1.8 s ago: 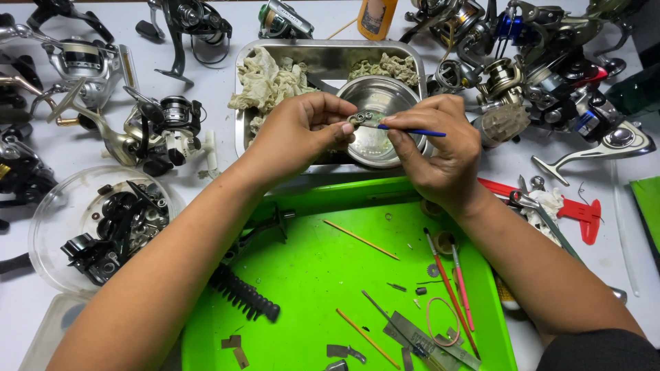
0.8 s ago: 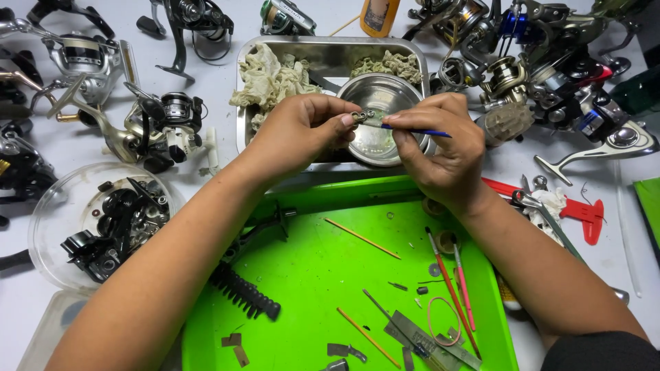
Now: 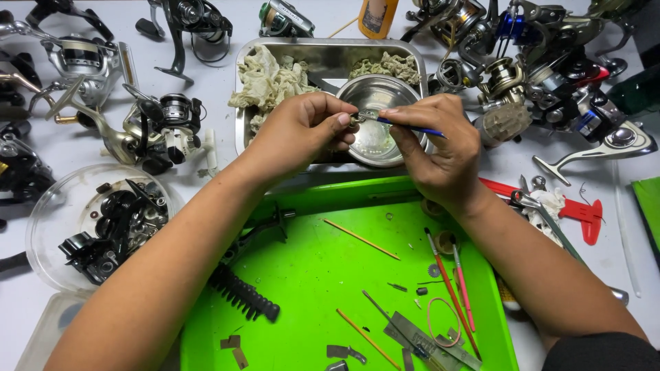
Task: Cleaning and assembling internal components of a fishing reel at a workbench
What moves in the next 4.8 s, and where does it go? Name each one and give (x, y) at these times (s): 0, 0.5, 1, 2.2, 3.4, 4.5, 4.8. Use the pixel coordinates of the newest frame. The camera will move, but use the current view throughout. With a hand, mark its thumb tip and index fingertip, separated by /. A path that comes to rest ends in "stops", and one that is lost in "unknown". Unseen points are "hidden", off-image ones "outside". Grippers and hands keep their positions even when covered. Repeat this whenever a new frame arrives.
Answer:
small metal pinion gear: (354, 120) (354, 120) (352, 115) (365, 133) (347, 111) (350, 103) (346, 97)
small blue brush: (408, 126) (409, 127) (408, 124) (389, 143) (410, 124) (363, 138) (363, 138)
thin wooden stick: (362, 239) (362, 239) (362, 239) (362, 239) (362, 239) (364, 249) (408, 200)
left hand: (348, 118)/(355, 117) (349, 118)/(356, 117) (352, 123)/(353, 106) (366, 140)/(371, 131) (341, 119)/(349, 100) (346, 116)/(351, 92) (341, 109)/(346, 83)
right hand: (390, 122)/(386, 116) (387, 123)/(384, 120) (390, 123)/(388, 117) (372, 135)/(371, 138) (387, 122)/(387, 117) (395, 257)/(396, 264) (419, 216)/(412, 209)

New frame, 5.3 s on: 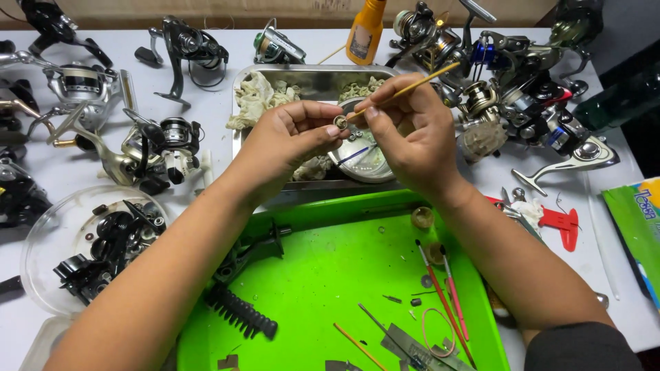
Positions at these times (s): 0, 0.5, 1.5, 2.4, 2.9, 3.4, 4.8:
thin wooden stick: (403, 91) (395, 115) (391, 120) (396, 112) (390, 131) (394, 127) (396, 125)
right hand: (367, 109)/(374, 103) (365, 118)/(372, 117) (359, 124)/(363, 123) (366, 122)/(373, 119) (355, 128)/(360, 130) (360, 124)/(365, 126) (365, 123)/(370, 124)

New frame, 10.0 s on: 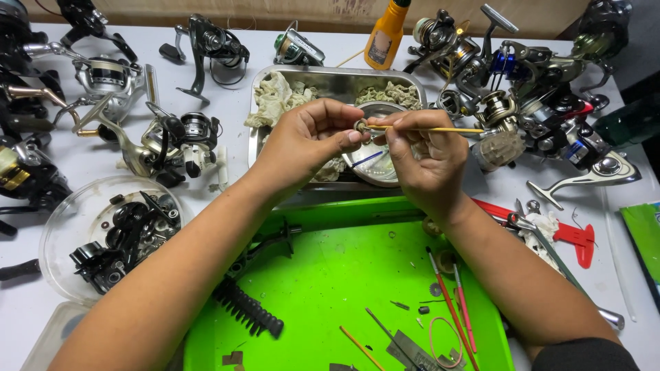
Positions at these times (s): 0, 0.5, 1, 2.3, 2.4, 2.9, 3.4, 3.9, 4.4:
right hand: (389, 129)/(397, 127) (374, 130)/(382, 134) (385, 129)/(390, 131) (386, 130)/(391, 132) (387, 128)/(394, 128) (378, 130)/(387, 132) (379, 130)/(385, 134) (380, 126)/(384, 131) (387, 128)/(393, 131)

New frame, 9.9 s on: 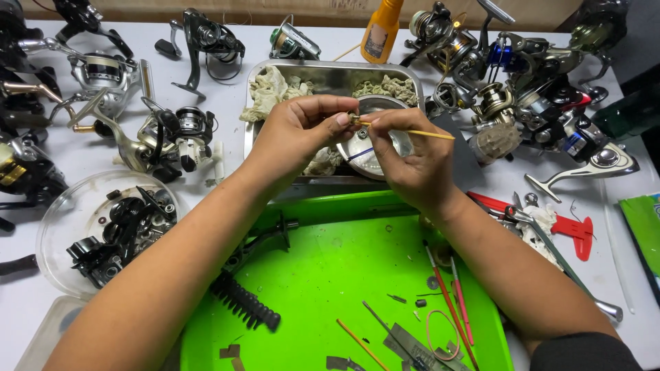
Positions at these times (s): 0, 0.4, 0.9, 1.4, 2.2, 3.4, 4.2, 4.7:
right hand: (368, 125)/(371, 129) (377, 123)/(382, 126) (382, 120)/(388, 123) (382, 121)/(386, 121) (383, 119)/(388, 121) (376, 119)/(381, 121) (379, 119)/(380, 120) (370, 126)/(371, 128)

